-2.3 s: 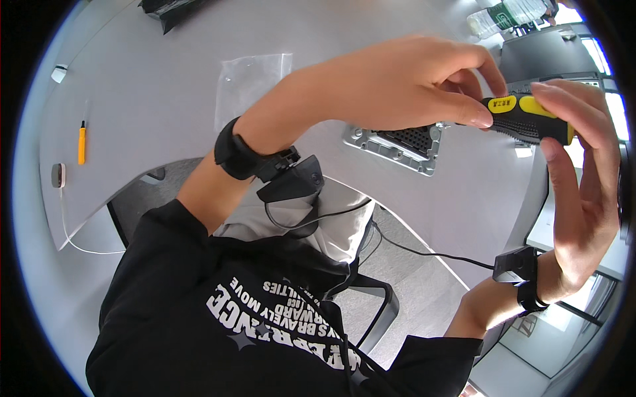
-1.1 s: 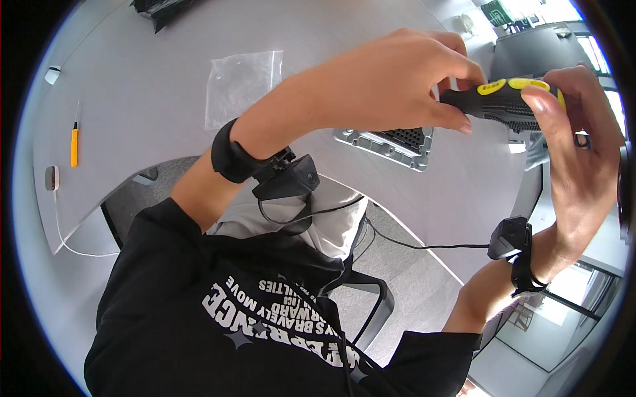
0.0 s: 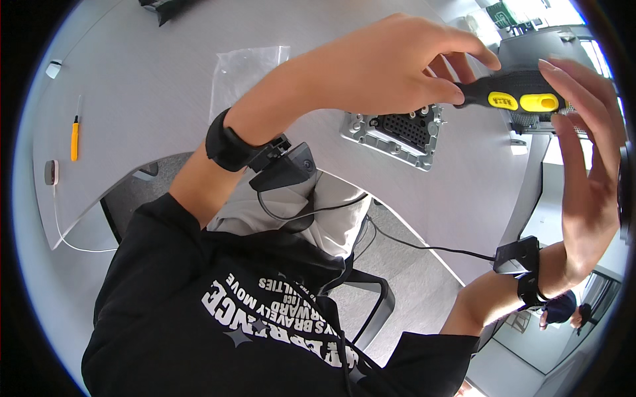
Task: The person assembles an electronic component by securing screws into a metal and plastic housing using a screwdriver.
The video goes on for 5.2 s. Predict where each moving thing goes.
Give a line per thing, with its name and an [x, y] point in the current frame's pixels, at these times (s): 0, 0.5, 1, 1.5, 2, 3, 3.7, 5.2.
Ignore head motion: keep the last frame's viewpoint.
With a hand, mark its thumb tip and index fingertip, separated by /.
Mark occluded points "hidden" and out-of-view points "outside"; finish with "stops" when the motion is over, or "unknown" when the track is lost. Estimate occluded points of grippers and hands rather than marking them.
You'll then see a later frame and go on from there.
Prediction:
black and yellow screwdriver: [487, 92] [485, 102] [481, 97] [480, 89] [481, 86] [478, 102] [484, 118] [483, 119]
left hand: [461, 110]/[480, 70] [464, 126]/[482, 80] [464, 125]/[478, 80] [472, 125]/[493, 76] [461, 112]/[469, 83] [374, 143]/[379, 71] [399, 154]/[410, 81] [399, 152]/[411, 85]

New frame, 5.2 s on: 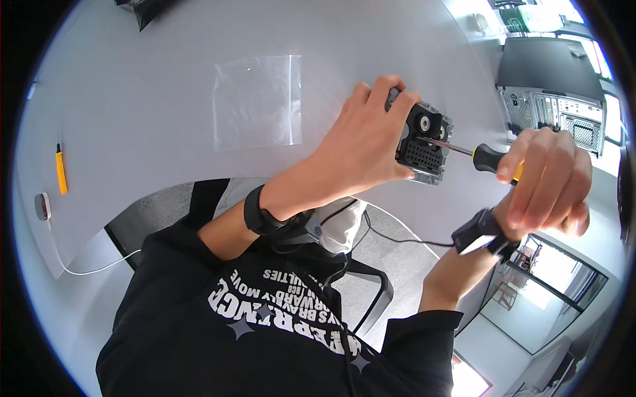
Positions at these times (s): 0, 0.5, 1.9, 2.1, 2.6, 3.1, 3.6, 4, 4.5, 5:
black and yellow screwdriver: [492, 160] [493, 136] [491, 146] [495, 134] [496, 141] [495, 140] [491, 152] [530, 210] [471, 138] [476, 141]
grey metal housing with black plastic insert: [412, 136] [410, 136] [406, 127] [405, 128] [409, 128] [410, 129] [402, 122] [393, 116] [380, 113] [380, 113]
small silver screw: hidden hidden hidden hidden hidden hidden hidden hidden [444, 125] [463, 129]
left hand: [400, 161]/[416, 98] [402, 164]/[417, 97] [402, 157]/[409, 89] [402, 158]/[408, 89] [406, 157]/[410, 87] [404, 158]/[415, 87] [401, 154]/[406, 84] [387, 146]/[410, 89] [389, 141]/[406, 113] [382, 135]/[404, 118]
right hand: [576, 229]/[546, 228] [590, 147]/[574, 161] [574, 226]/[559, 216] [585, 175]/[570, 188] [593, 184]/[574, 179] [595, 177]/[577, 181] [581, 184]/[570, 194] [574, 255]/[574, 252] [462, 131]/[463, 122] [468, 130]/[468, 126]

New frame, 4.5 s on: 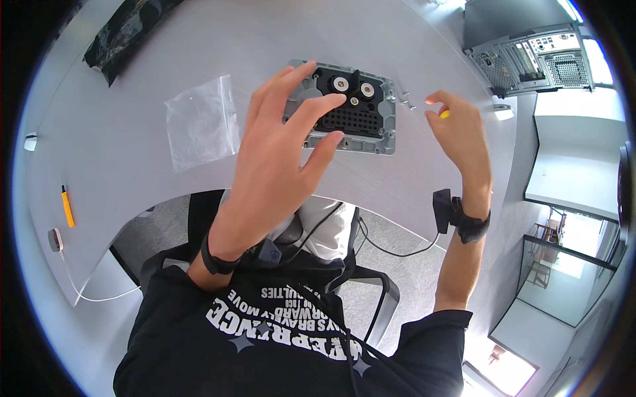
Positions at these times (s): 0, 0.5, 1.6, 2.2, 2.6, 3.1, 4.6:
black and yellow screwdriver: [444, 113] [449, 114] [497, 150] [504, 157] [508, 168] [499, 157] [464, 123]
small silver screw: [412, 107] [429, 106] hidden hidden hidden hidden [370, 106]
left hand: [330, 132]/[338, 100] [313, 127]/[329, 103] [368, 102]/[380, 100] [360, 110]/[382, 107] [356, 103]/[373, 96] [344, 118]/[369, 108] [333, 119]/[349, 93]
right hand: [432, 108]/[432, 99] [437, 105]/[437, 101] [522, 139]/[528, 139] [538, 167]/[552, 159] [548, 171]/[552, 176] [547, 182]/[549, 170] [575, 144]/[556, 146]

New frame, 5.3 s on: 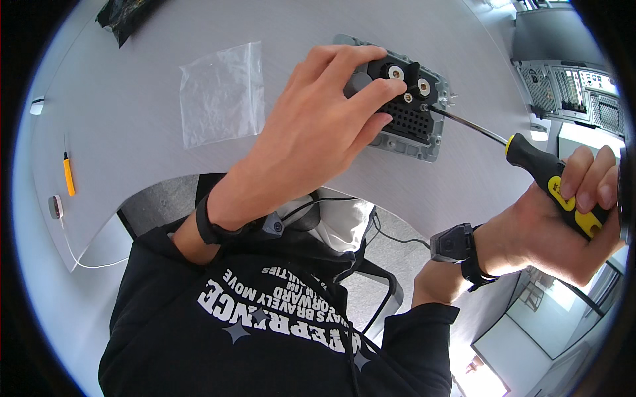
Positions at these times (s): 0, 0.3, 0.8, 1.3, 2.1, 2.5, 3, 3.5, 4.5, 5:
black and yellow screwdriver: [522, 153] [524, 154] [519, 149] [524, 160] [525, 120] [520, 114] [537, 99] [541, 123] [537, 109] [529, 121]
grey metal housing with black plastic insert: [393, 98] [394, 98] [393, 98] [393, 97] [390, 98] [395, 142] stops
right hand: [614, 228]/[606, 194] [615, 232]/[601, 223] [616, 218]/[596, 218] [610, 245]/[593, 239] unknown

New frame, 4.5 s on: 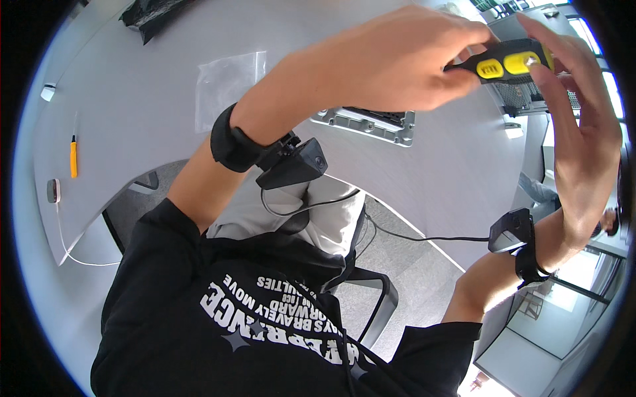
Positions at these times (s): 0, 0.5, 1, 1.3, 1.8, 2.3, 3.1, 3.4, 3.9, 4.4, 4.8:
black and yellow screwdriver: [477, 68] [475, 81] [476, 87] [479, 91] [479, 71] [486, 72] [472, 75] [472, 75] [475, 80] [471, 76] [465, 65]
left hand: [475, 101]/[478, 63] [475, 117]/[472, 65] [473, 120]/[474, 78] [463, 108]/[471, 77] [460, 92]/[470, 67] [463, 93]/[467, 70] [469, 96]/[470, 63] [471, 108]/[473, 77] [473, 103]/[474, 81] [459, 101]/[462, 67] [448, 71]/[450, 53]
right hand: [546, 76]/[527, 40] [542, 84]/[530, 47] [527, 74]/[519, 45] [538, 105]/[515, 64] [515, 64]/[521, 29] [546, 89]/[533, 53] [525, 62]/[530, 48] [543, 77]/[540, 47] [558, 69]/[536, 35] [523, 82]/[525, 59] [545, 72]/[528, 34]

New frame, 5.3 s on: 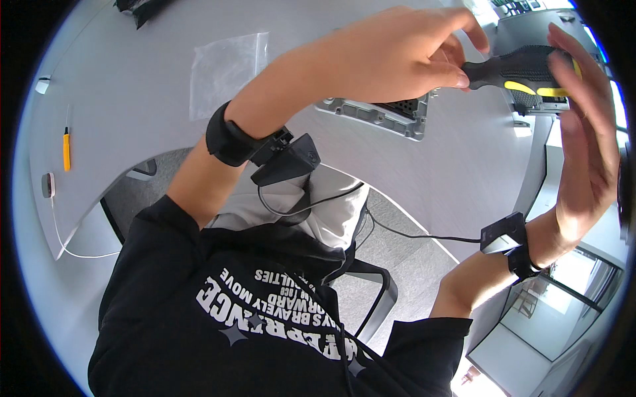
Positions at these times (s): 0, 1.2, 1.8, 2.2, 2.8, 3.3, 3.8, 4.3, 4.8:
black and yellow screwdriver: [490, 72] [493, 94] [497, 85] [497, 79] [497, 81] [502, 79] [486, 59] [477, 41] [499, 62]
grey metal housing with black plastic insert: [381, 105] [385, 87] [387, 82] [388, 81] [389, 77] [394, 77] [388, 78] [392, 81] [393, 77]
small silver screw: hidden [409, 85] [409, 82] [409, 77] [412, 76] [415, 69] [406, 60] [405, 38] [418, 60]
left hand: [469, 82]/[468, 58] [374, 116]/[396, 33] [378, 112]/[398, 38] [386, 117]/[396, 42] [388, 117]/[403, 40] [393, 116]/[408, 37] [390, 119]/[391, 33] [393, 119]/[390, 45] [394, 115]/[390, 43]
right hand: [571, 107]/[548, 56] [597, 133]/[570, 141] [593, 71]/[576, 97] [609, 126]/[588, 65] unknown

